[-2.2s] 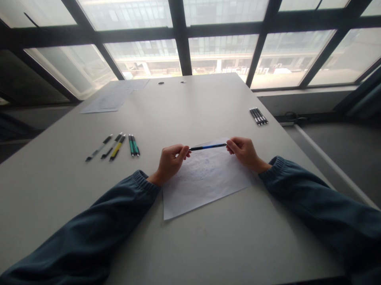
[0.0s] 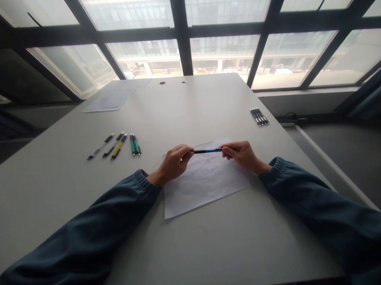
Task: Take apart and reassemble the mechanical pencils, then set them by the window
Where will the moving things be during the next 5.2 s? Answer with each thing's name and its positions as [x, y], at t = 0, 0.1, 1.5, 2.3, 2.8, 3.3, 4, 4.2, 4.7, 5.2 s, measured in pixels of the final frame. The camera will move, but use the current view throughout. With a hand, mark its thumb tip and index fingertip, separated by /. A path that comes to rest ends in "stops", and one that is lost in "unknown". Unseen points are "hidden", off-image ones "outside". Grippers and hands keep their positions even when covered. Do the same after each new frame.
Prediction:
blue pen barrel with black grip: [210, 150] [210, 150] [209, 150] [210, 148] [210, 150] [210, 150] [217, 147] [218, 147] [219, 148] [223, 141]
left hand: [193, 153]/[194, 154] [193, 153]/[194, 155] [192, 151]/[194, 145] [194, 153]/[194, 142] [192, 152]/[195, 143] [190, 150]/[194, 145] [194, 154]/[196, 153] [194, 156]/[198, 151] [195, 158]/[196, 160] [195, 158]/[195, 160]
right hand: [222, 148]/[219, 151] [222, 148]/[219, 151] [222, 150]/[219, 147] [222, 147]/[219, 145] [221, 149]/[219, 147] [222, 149]/[220, 147] [228, 141]/[226, 144] [229, 141]/[227, 144] [229, 141]/[226, 144] [235, 137]/[232, 137]

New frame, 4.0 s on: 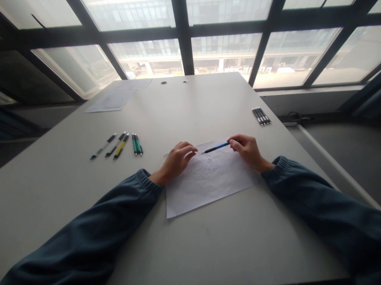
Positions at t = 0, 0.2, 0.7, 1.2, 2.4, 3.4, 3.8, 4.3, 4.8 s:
blue pen barrel with black grip: [219, 146] [220, 146] [221, 147] [225, 140] [212, 149] stops
thin pen refill: [203, 153] [203, 153] [203, 155] [201, 156] [206, 159] [214, 158] [214, 157] [212, 155] [210, 155]
left hand: [196, 153]/[198, 152] [195, 156]/[200, 150] [197, 157]/[198, 159] [196, 158]/[197, 159] [194, 161]/[194, 163] [194, 162]/[195, 163] [194, 161]/[194, 162] [194, 158]/[194, 159] [193, 157]/[194, 159]
right hand: [230, 141]/[228, 143] [231, 140]/[229, 143] [231, 141]/[228, 144] [237, 137]/[234, 136] [216, 157]/[217, 159] [226, 156]/[226, 158] [225, 154]/[226, 157] [223, 154]/[224, 157] [223, 154]/[223, 157]

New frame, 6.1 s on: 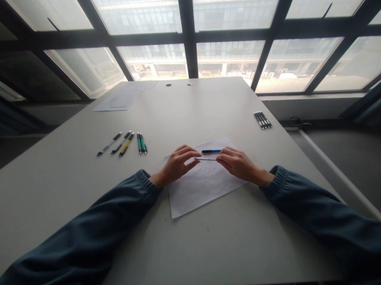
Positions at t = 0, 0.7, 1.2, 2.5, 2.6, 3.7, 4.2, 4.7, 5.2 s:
blue pen barrel with black grip: [215, 151] [215, 151] [215, 151] [215, 151] [215, 151] [218, 152] [225, 146] stops
thin pen refill: [207, 160] [211, 151] [210, 152] [206, 158] [206, 158] [204, 157] [196, 147] stops
left hand: [200, 163]/[202, 157] [197, 159]/[198, 158] [196, 154]/[196, 152] [197, 156]/[199, 155] [197, 156]/[199, 155] [193, 156]/[196, 155] [184, 148]/[186, 146] stops
right hand: [219, 161]/[218, 164] [222, 155]/[221, 158] [222, 156]/[221, 159] [218, 163]/[216, 166] [217, 164]/[215, 165] [223, 154]/[222, 153] [229, 148]/[229, 149] stops

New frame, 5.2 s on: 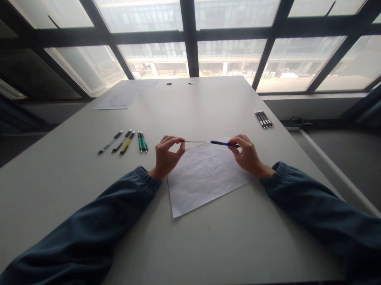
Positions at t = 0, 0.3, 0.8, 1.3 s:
blue pen barrel with black grip: [225, 144] [223, 146] [218, 149] [216, 151]
left hand: [183, 143]/[185, 142] [185, 144]/[187, 143] [189, 147]/[191, 146] [192, 149]/[195, 148]
right hand: [230, 146]/[229, 146] [229, 147]/[227, 147] [223, 152]/[221, 152] [221, 154]/[219, 154]

